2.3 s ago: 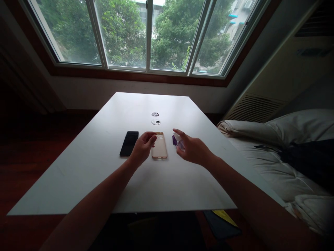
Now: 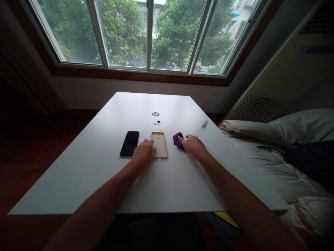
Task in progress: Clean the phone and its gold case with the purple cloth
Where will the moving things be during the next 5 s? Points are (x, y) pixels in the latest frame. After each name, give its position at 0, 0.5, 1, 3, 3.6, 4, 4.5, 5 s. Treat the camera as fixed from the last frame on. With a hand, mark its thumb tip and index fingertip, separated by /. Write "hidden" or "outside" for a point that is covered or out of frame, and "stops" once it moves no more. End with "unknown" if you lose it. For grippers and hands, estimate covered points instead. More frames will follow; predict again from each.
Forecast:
gold phone case: (159, 145) (159, 148) (164, 153) (157, 139) (162, 142) (160, 150) (159, 155) (159, 161)
purple cloth: (178, 140) (176, 130) (171, 140) (158, 137) (169, 128) (176, 125) (167, 131) (166, 135)
left hand: (155, 148)/(155, 143) (152, 146)/(153, 140) (162, 145)/(165, 147) (151, 131)/(165, 134) (163, 138)/(166, 133) (158, 135)/(169, 140) (163, 139)/(169, 146) (165, 141)/(170, 148)
right hand: (180, 137)/(185, 138) (177, 129)/(178, 128) (168, 142)/(165, 138) (157, 154)/(148, 146) (165, 141)/(163, 127) (182, 130)/(181, 122) (168, 137)/(164, 135) (167, 138)/(164, 138)

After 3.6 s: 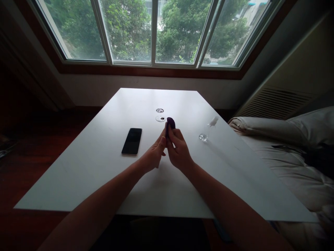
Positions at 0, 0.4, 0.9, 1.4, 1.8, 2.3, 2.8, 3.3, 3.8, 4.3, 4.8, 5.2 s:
gold phone case: (163, 140) (162, 149) (160, 155) (160, 161) (156, 160) (156, 163) (154, 158) (153, 162) (155, 164) (155, 161) (155, 155) (158, 164)
purple cloth: (170, 125) (180, 121) (169, 128) (168, 133) (164, 134) (164, 136) (167, 139) (163, 136) (164, 136) (167, 141) (172, 131) (161, 136)
left hand: (165, 136)/(168, 130) (160, 133)/(172, 138) (165, 137)/(172, 145) (167, 140)/(173, 147) (164, 141)/(166, 147) (163, 142)/(162, 149) (160, 140)/(161, 147) (161, 144)/(161, 150) (162, 145)/(163, 150) (162, 142)/(164, 146) (157, 141)/(159, 135) (162, 146)/(165, 145)
right hand: (168, 140)/(165, 124) (187, 128)/(186, 118) (171, 135)/(166, 133) (169, 136)/(166, 135) (165, 137)/(164, 138) (165, 139)/(164, 138) (166, 140)/(168, 143) (163, 140)/(165, 142) (163, 140)/(161, 139) (165, 141)/(168, 144) (172, 133)/(172, 131) (163, 140)/(160, 135)

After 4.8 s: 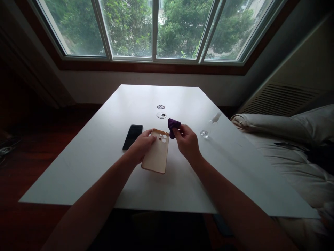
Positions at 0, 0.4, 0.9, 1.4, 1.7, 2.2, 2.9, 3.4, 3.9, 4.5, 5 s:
gold phone case: (156, 151) (159, 160) (155, 151) (161, 144) (159, 138) (149, 132) (160, 134) (153, 126) (168, 137) (150, 125) (156, 130)
purple cloth: (173, 127) (162, 133) (167, 130) (171, 132) (167, 136) (158, 145) (168, 130) (164, 133) (167, 132) (171, 131) (163, 134)
left hand: (159, 137)/(160, 131) (163, 142)/(166, 141) (162, 135)/(165, 129) (161, 135)/(162, 124) (156, 132)/(153, 121) (143, 125)/(136, 113) (162, 135)/(162, 144) (155, 131)/(155, 141) (165, 140)/(167, 131) (156, 127)/(157, 119) (161, 133)/(162, 125)
right hand: (174, 129)/(173, 127) (164, 136)/(162, 132) (169, 132)/(167, 133) (169, 131)/(168, 135) (164, 137)/(164, 140) (157, 146)/(158, 149) (167, 133)/(166, 133) (164, 136)/(163, 136) (161, 147)/(160, 153) (172, 133)/(171, 126) (164, 139)/(162, 135)

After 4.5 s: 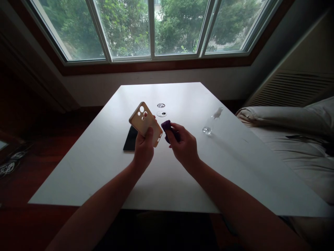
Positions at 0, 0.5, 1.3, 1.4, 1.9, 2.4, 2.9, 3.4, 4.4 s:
gold phone case: (146, 124) (153, 130) (150, 125) (145, 124) (149, 126) (151, 129) (165, 142) (148, 132) (150, 131)
purple cloth: (169, 129) (161, 133) (165, 138) (169, 134) (161, 133) (164, 132) (167, 132) (149, 147) (146, 149)
left hand: (152, 127)/(153, 119) (158, 132)/(158, 124) (155, 128)/(155, 119) (151, 126)/(152, 116) (146, 128)/(154, 118) (147, 140)/(155, 121) (157, 133)/(172, 132) (134, 121)/(152, 121) (138, 120)/(154, 124)
right hand: (169, 132)/(168, 125) (163, 138)/(160, 134) (168, 140)/(166, 141) (170, 136)/(168, 133) (163, 138)/(159, 136) (154, 154)/(149, 158) (167, 135)/(165, 128) (154, 152)/(147, 156) (153, 155)/(146, 157)

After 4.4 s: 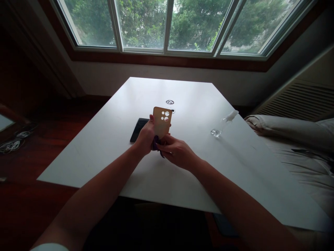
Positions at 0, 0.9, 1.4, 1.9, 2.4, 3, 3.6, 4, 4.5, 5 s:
gold phone case: (162, 125) (158, 136) (160, 139) (156, 137) (152, 134) (159, 140) (164, 140) (165, 146) (163, 144) (164, 147)
purple cloth: (156, 143) (157, 136) (163, 133) (173, 126) (152, 145) (169, 130) (189, 119) (174, 128) (180, 123) (180, 126)
left hand: (152, 112)/(167, 119) (164, 125)/(169, 128) (166, 129)/(166, 135) unknown
right hand: (162, 150)/(155, 151) (163, 148)/(155, 136) (167, 144)/(160, 137) (174, 137)/(168, 130) (158, 154)/(151, 151) (169, 139)/(167, 131) (186, 122)/(192, 114) (172, 134)/(173, 121) (184, 127)/(183, 121) (183, 127)/(184, 124)

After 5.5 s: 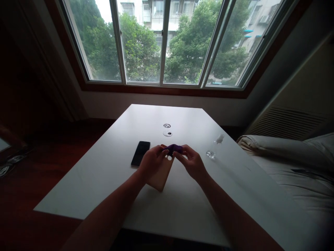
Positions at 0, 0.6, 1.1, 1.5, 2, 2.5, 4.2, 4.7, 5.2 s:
gold phone case: (161, 169) (162, 174) (164, 173) (161, 173) (162, 172) (168, 174) stops
purple cloth: (173, 149) (176, 154) (177, 156) (176, 159) stops
left hand: (168, 150)/(169, 152) (169, 151)/(169, 160) (172, 162)/(167, 159) (168, 158)/(165, 160) (167, 161)/(165, 157) (169, 162)/(169, 159) unknown
right hand: (176, 153)/(177, 151) (179, 152)/(178, 148) (180, 158)/(178, 152) (172, 159)/(171, 152) (171, 159)/(170, 153) (174, 157)/(171, 154) (172, 157)/(172, 158) (172, 157)/(170, 155) (171, 158)/(173, 158)

